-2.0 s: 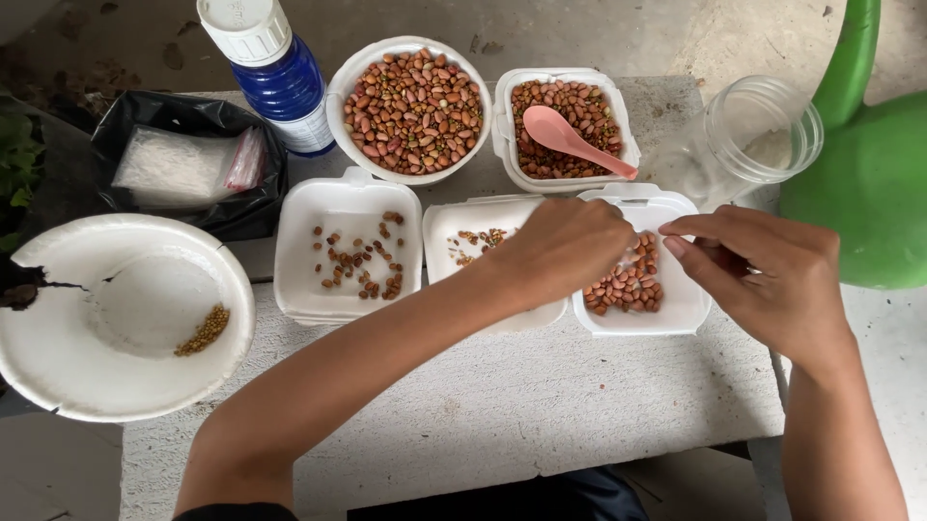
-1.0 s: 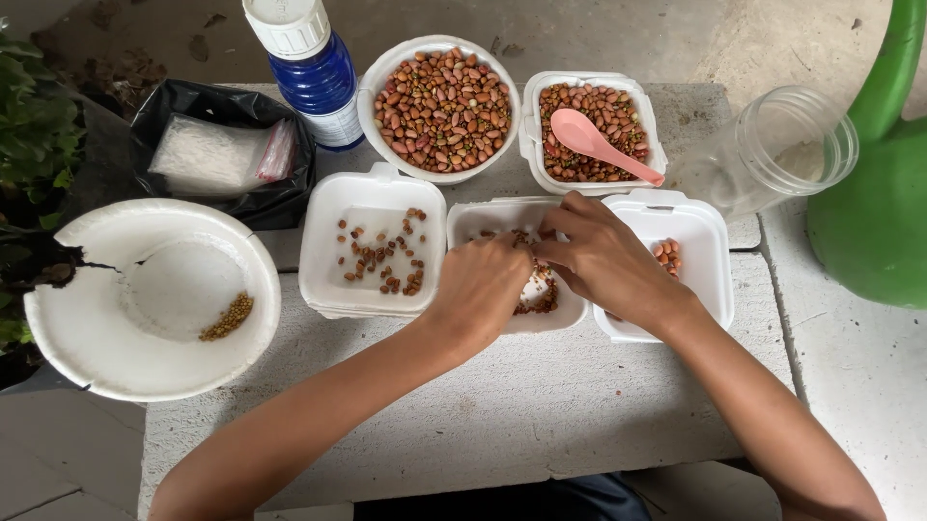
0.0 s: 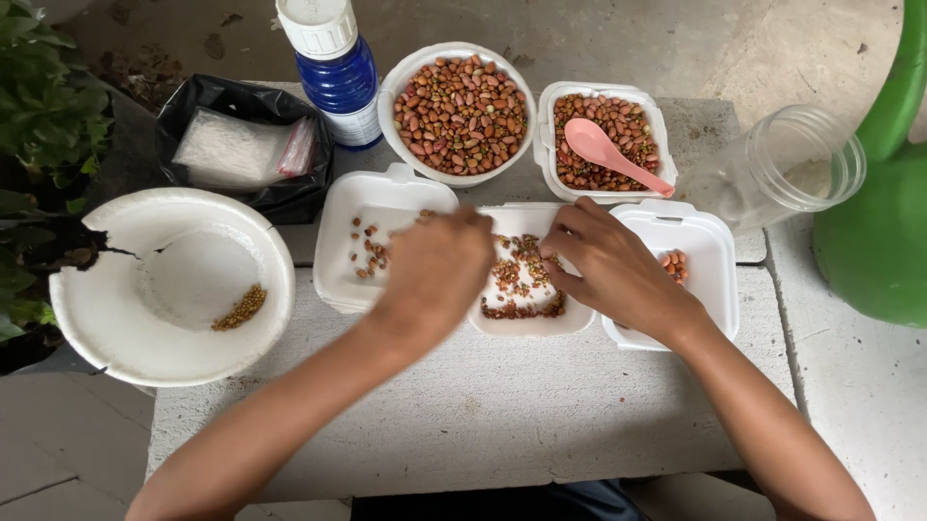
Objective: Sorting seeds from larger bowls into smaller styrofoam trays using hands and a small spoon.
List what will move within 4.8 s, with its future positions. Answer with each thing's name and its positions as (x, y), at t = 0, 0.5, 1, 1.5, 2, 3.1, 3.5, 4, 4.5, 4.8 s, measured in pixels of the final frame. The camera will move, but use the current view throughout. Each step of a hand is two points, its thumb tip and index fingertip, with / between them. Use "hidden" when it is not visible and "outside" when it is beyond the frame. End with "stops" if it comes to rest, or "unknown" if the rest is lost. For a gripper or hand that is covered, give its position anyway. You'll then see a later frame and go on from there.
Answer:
left hand: (463, 247)/(472, 249) (372, 239)/(369, 243) (415, 254)/(424, 248) (471, 253)/(478, 265) (472, 267)/(480, 282) (359, 217)/(364, 215) (357, 213)/(362, 201) (375, 214)/(381, 198) (365, 216)/(374, 204) (362, 216)/(372, 203)
right hand: (550, 265)/(547, 257) (462, 241)/(455, 237) (509, 248)/(494, 244) (510, 268)/(500, 265) (528, 266)/(515, 258) (457, 244)/(449, 240) (451, 231)/(439, 228) (545, 218)/(537, 207) (541, 213)/(540, 203) (522, 246)/(514, 238)

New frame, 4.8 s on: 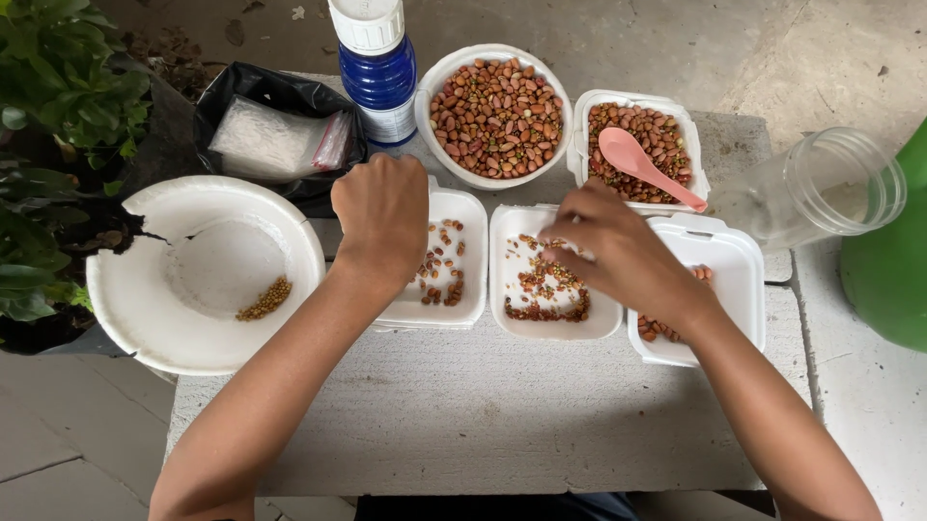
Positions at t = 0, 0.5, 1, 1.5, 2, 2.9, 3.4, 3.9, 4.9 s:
left hand: (386, 213)/(397, 200) (423, 239)/(433, 219) (424, 227)/(436, 205) (425, 214)/(443, 205) (488, 286)/(503, 296) (480, 197)/(478, 204) (495, 227)/(502, 231) (514, 216)/(517, 225) (513, 228)/(504, 237)
right hand: (548, 253)/(540, 244) (526, 284)/(525, 281) (538, 259)/(526, 250) (505, 253)/(488, 249) (543, 288)/(533, 291) (475, 259)/(457, 260) (541, 250)/(530, 241) (539, 249)/(542, 249) (525, 304)/(528, 304)

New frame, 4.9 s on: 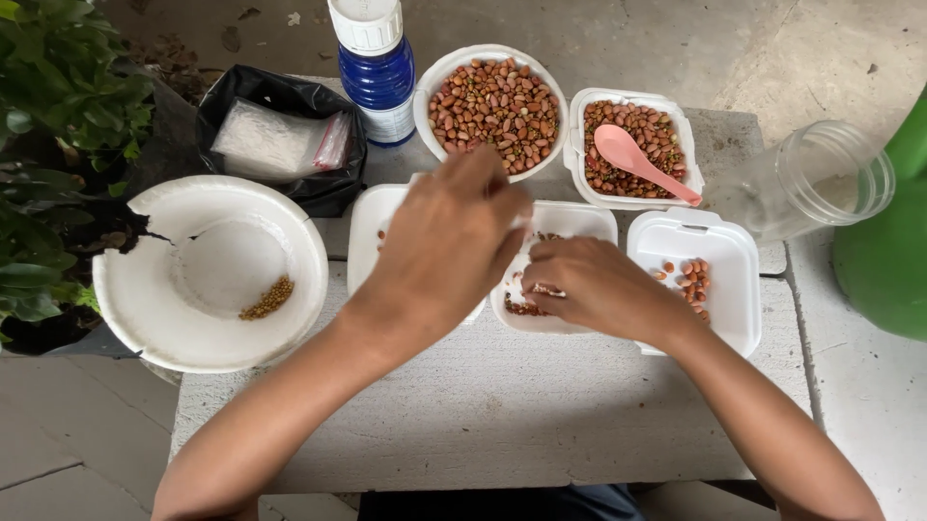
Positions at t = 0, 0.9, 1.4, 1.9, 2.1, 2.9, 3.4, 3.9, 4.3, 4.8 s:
left hand: (515, 223)/(506, 232) (506, 283)/(510, 287) (494, 293)/(508, 298) (457, 254)/(454, 247) (409, 244)/(398, 227) (494, 290)/(504, 291) (492, 288)/(506, 290) (491, 292)/(508, 289) (487, 291)/(497, 307) (479, 306)/(480, 318)
right hand: (527, 300)/(530, 300) (546, 291)/(541, 275) (569, 283)/(568, 272) (564, 277)/(555, 271) (504, 265)/(487, 262) (559, 289)/(542, 282) (557, 288)/(546, 286) (577, 284)/(556, 270) (766, 215)/(772, 210) (855, 183)/(859, 190)

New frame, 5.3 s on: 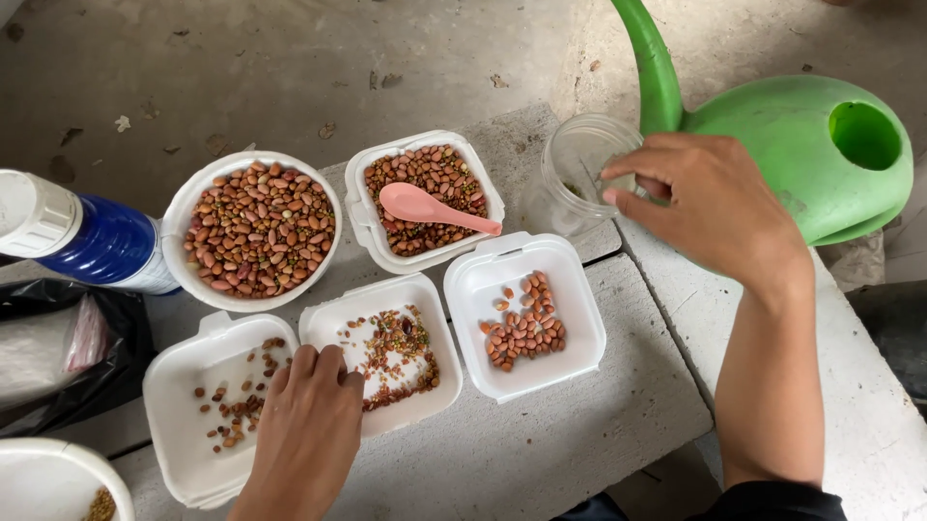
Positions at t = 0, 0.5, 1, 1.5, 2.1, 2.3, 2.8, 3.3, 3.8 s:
clear plastic jar: (587, 175) (581, 169) (596, 133) (662, 237) (646, 272) (638, 290) stops
left hand: (336, 397)/(342, 412) (326, 390)/(334, 417) (340, 401)/(353, 413) (385, 407)/(373, 407) (331, 408)/(346, 417) (330, 411)/(339, 434) (348, 418)/(367, 408) (334, 416)/(349, 404) (335, 410)/(356, 403)
right hand: (611, 193)/(605, 179) (605, 218)/(615, 208) (621, 200)/(630, 193) (685, 298)/(699, 286) (687, 329)/(691, 305) (602, 394)/(596, 354) (423, 360)/(408, 357) (425, 344)/(421, 350) (427, 341)/(408, 348)

